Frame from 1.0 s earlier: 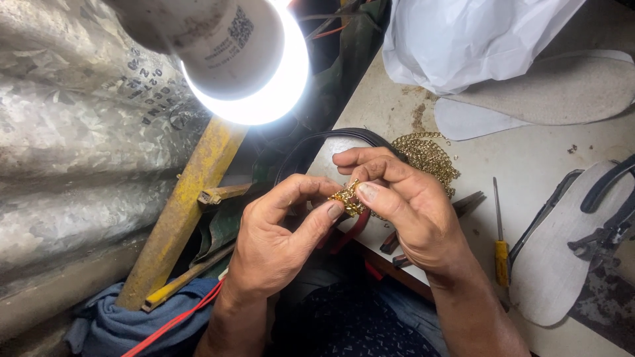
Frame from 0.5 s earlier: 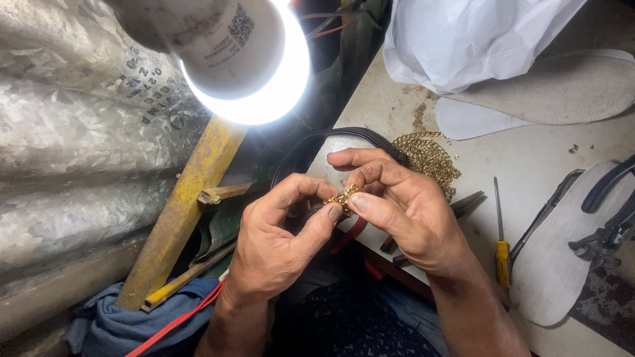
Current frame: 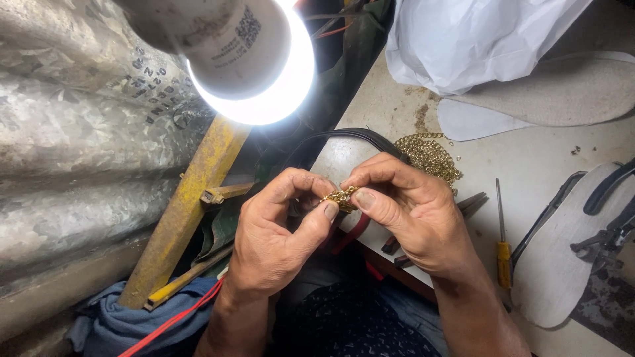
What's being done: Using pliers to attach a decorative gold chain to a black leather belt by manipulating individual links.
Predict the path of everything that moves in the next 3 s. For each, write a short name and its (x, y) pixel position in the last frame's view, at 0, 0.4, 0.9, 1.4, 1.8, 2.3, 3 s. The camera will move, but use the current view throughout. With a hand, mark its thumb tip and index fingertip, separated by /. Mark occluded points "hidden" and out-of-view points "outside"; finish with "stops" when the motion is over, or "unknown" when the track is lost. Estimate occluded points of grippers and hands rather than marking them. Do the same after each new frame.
right hand: (359, 194)/(348, 192) (359, 192)/(362, 185) (351, 202)/(357, 203) (359, 190)/(358, 191) (350, 201)/(351, 191) stops

